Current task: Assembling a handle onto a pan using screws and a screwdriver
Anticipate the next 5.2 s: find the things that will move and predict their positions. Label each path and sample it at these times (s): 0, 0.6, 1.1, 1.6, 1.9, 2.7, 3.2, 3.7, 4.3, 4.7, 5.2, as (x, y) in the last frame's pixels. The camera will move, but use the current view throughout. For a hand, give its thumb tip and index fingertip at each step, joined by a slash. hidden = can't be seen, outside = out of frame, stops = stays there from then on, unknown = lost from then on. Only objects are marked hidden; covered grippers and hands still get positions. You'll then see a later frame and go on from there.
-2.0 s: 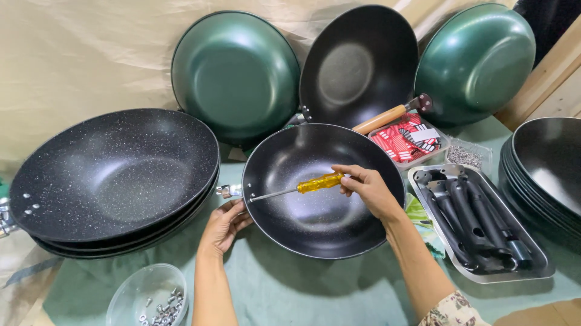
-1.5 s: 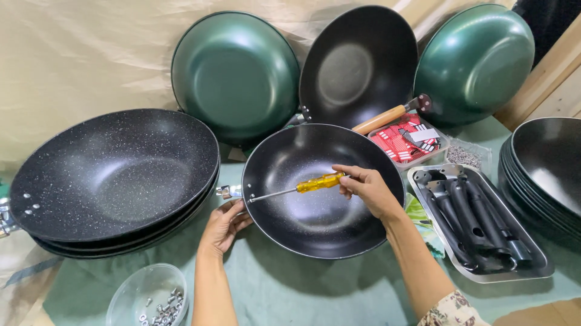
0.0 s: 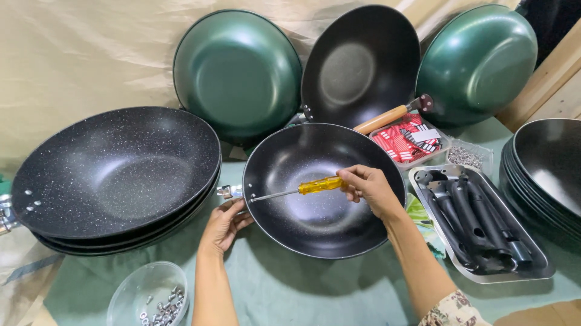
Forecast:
right hand: (341, 175)/(337, 173) (341, 177)/(338, 174) (342, 179)/(337, 171) (341, 180)/(336, 172) (342, 178)/(339, 170) (342, 179)/(339, 169) (341, 183)/(338, 171) (340, 181)/(337, 177) (342, 183)/(338, 175) (340, 188)/(337, 183) (341, 180)/(339, 186)

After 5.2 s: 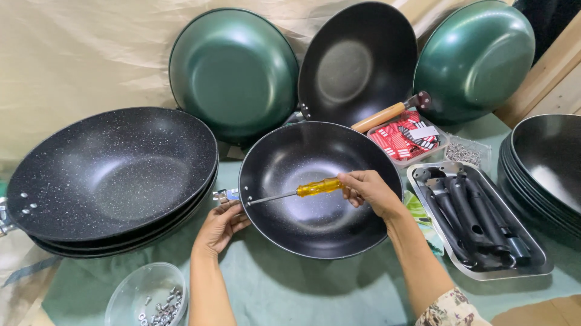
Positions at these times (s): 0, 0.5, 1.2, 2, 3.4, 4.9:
right hand: (339, 178)/(337, 185) (338, 178)/(336, 174) stops

